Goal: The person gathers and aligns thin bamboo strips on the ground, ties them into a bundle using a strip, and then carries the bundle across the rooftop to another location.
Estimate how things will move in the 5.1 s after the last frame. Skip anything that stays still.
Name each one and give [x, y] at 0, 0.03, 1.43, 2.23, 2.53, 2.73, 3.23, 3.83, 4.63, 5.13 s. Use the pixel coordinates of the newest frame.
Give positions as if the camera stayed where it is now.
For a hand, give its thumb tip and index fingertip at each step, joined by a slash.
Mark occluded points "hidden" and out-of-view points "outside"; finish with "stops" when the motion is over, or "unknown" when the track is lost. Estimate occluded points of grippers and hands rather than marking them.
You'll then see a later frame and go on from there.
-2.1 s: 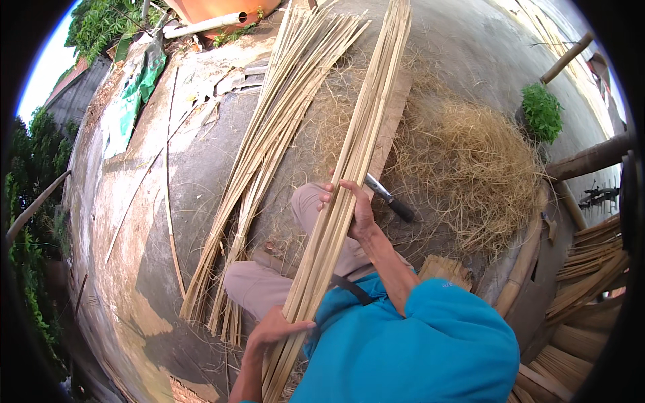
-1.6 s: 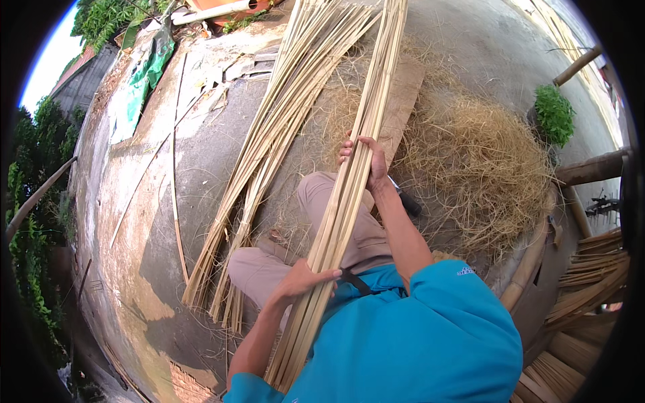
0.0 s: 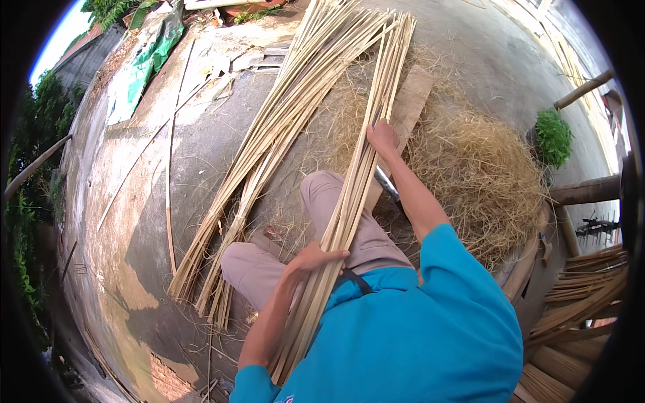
bundle of thin bamboo strips: [354, 191] [355, 190] [345, 202] [343, 201] [348, 191] [346, 190] [348, 192] [349, 192] [351, 198] [348, 198]
left hand: [348, 254]/[341, 254] [348, 254]/[342, 253] [330, 241]/[342, 250] [324, 243]/[342, 253] [328, 247]/[340, 254] [329, 247]/[339, 254] [334, 251]/[338, 253] [337, 252]/[339, 253] [338, 252]/[335, 254] [310, 229]/[323, 234]
right hand: [368, 125]/[378, 129] [369, 124]/[380, 129] [364, 118]/[364, 126] [362, 104]/[359, 109] [363, 118]/[362, 125] [359, 119]/[363, 123] [352, 117]/[361, 119] [361, 123]/[366, 127] [351, 133]/[363, 134] [361, 126]/[368, 134]

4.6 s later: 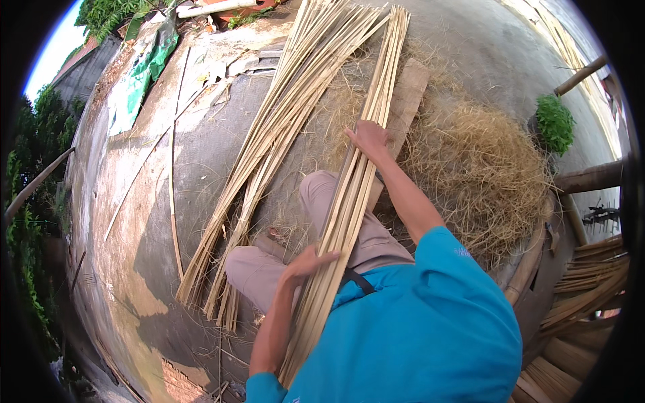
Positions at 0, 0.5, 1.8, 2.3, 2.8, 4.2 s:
bundle of thin bamboo strips: [351, 196] [348, 197] [351, 198] [349, 201] [348, 207] [330, 214]
left hand: [340, 252]/[337, 254] [311, 230]/[324, 234] [321, 242]/[340, 254] [339, 257]/[340, 259] [342, 261]/[340, 260] [321, 269]/[329, 267]
right hand: [348, 132]/[360, 131] [358, 124]/[366, 131] [380, 118]/[378, 124] [368, 124]/[374, 129] [364, 152]/[383, 138] [342, 164]/[335, 170]

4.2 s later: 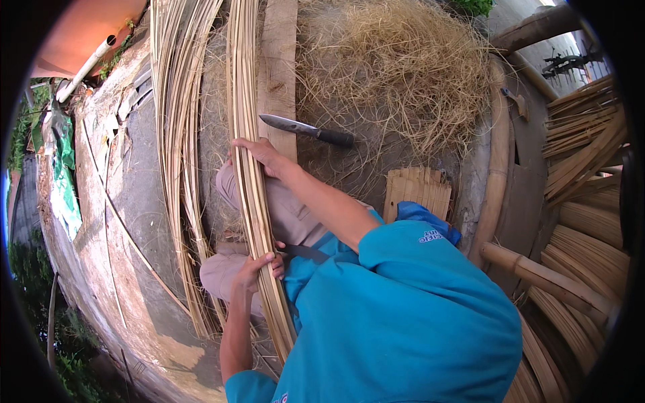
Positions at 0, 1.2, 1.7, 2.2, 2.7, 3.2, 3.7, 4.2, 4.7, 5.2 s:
bundle of thin bamboo strips: [252, 196] [255, 195] [255, 194] [255, 199] [255, 195] [256, 196] [256, 196] [256, 198] [235, 201] [250, 216]
thin wispy bamboo fiber: hidden [513, 82] [466, 68] [332, 130] [543, 19] [412, 139] [436, 143] hidden [311, 128] [325, 130]
left hand: [270, 255]/[281, 247] [275, 251]/[279, 246] [274, 251]/[280, 246] [275, 250]/[281, 246] [275, 251]/[281, 246] [275, 250]/[281, 246] [276, 251]/[282, 247] [277, 249]/[282, 245] [261, 252]/[265, 250] [277, 242]/[276, 239]
right hand: [238, 141]/[238, 150] [527, 65]/[514, 46] [479, 49]/[466, 43] [346, 122]/[343, 112] [540, 7]/outside [417, 117]/[415, 121] [437, 110]/[433, 119] [556, 25]/[544, 20] [303, 108]/[296, 110] [308, 111]/[301, 111]

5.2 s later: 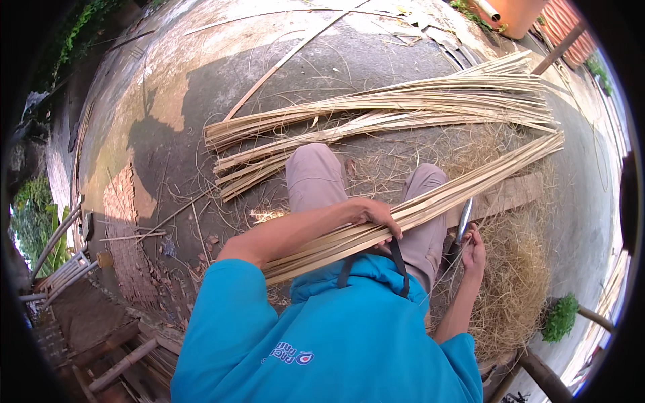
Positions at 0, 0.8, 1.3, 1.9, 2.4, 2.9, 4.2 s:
bundle of thin bamboo strips: [418, 210] [420, 212] [422, 215] [432, 208] [427, 208] [414, 215] [401, 223]
thin wispy bamboo fiber: [462, 247] [515, 243] hidden hidden hidden hidden hidden
short flexible bamboo tying strip: hidden [208, 286] [208, 286] [208, 286] [208, 286] [208, 286] [159, 258]
left hand: [400, 238]/[395, 234] [406, 240]/[401, 238] [411, 241]/[406, 240] [418, 237]/[413, 237] [417, 236]/[412, 236] [410, 236]/[405, 238] [165, 262]/[161, 256]
right hand: [476, 232]/[473, 225] [509, 242]/[510, 236] [520, 151]/[519, 144] [448, 148]/[445, 147] [513, 175]/[516, 168] [413, 229]/[408, 194] [414, 219]/[410, 199]

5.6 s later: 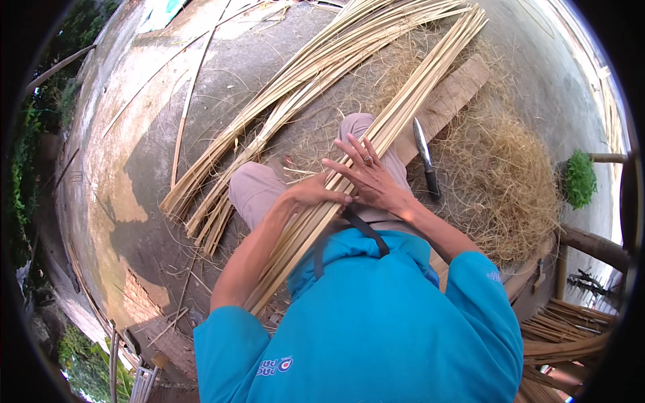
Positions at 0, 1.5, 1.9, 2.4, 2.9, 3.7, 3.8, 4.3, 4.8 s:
bundle of thin bamboo strips: [363, 161] [325, 140] [328, 148] [349, 168] [349, 165] [353, 163] [353, 165] [348, 165] [323, 190]
short flexible bamboo tying strip: [314, 173] [336, 171] [336, 175] [327, 164] [343, 165] [344, 160] [345, 160] [340, 158] [353, 161]
left hand: [346, 200]/[341, 186] [317, 170]/[311, 166] [325, 179]/[317, 173] [345, 193]/[341, 174] [349, 192]/[339, 173] [352, 175]/[332, 177] [352, 176]/[332, 178] [350, 175]/[333, 176] [295, 210]/[284, 208]
right hand: [348, 186]/[338, 160] [359, 198]/[363, 196] [367, 188]/[371, 185] [329, 163]/[321, 163] [337, 154]/[346, 149] [363, 146]/[366, 144] [371, 162]/[377, 159] [330, 135]/[342, 134] [365, 149]/[371, 148]

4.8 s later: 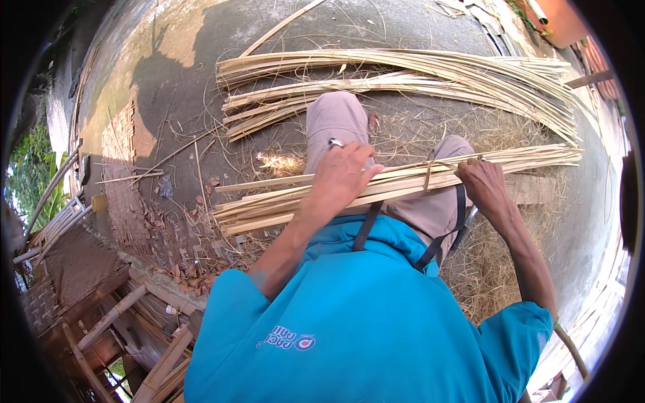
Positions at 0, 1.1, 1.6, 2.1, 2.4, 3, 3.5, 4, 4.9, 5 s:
short flexible bamboo tying strip: [429, 169] [422, 166] [420, 165] [426, 176] [419, 175] [422, 181] [424, 169] stops
left hand: [382, 171]/[370, 160] [363, 178]/[346, 162] [422, 190]/[396, 166] [412, 203]/[389, 177] [410, 202]/[389, 181] [412, 202]/[390, 178] [422, 157]/[423, 147] [424, 158]/[423, 157] [425, 154]/[426, 152] [425, 153]/[426, 151]
right hand: [463, 175]/[467, 177] [425, 142]/[434, 164] [427, 130]/[436, 135] [442, 192]/[447, 194] [395, 148]/[414, 155] [432, 189]/[423, 203] [434, 181]/[428, 191] [431, 172]/[431, 179] [433, 166]/[436, 167] [434, 163]/[436, 162]

